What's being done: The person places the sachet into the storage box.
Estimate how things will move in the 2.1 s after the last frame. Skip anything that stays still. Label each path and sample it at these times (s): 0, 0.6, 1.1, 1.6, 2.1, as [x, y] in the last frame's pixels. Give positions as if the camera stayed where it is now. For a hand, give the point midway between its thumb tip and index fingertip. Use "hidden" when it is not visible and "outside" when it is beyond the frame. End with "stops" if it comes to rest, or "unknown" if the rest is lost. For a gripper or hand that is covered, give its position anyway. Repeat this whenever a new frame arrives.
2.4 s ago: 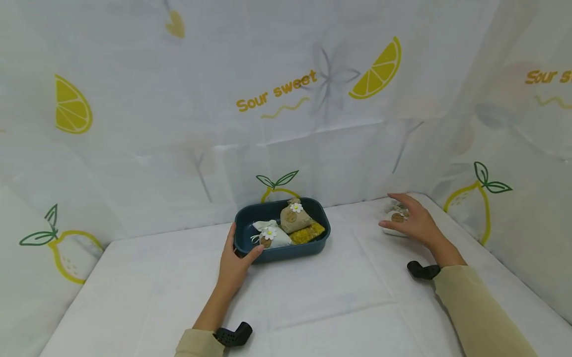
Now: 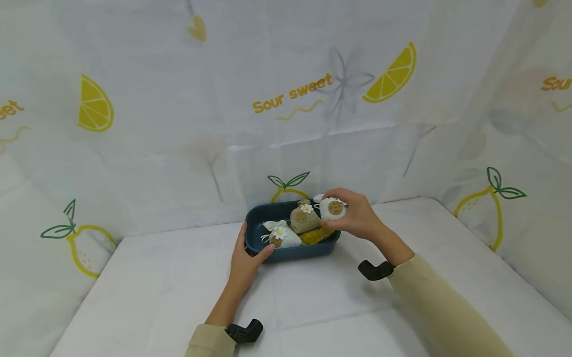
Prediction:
white cloth sachet with round brown tag: [333, 208] [284, 211] [275, 216] [274, 217] [280, 219]
right hand: [328, 212] [280, 214] [274, 219] [273, 216] [303, 219]

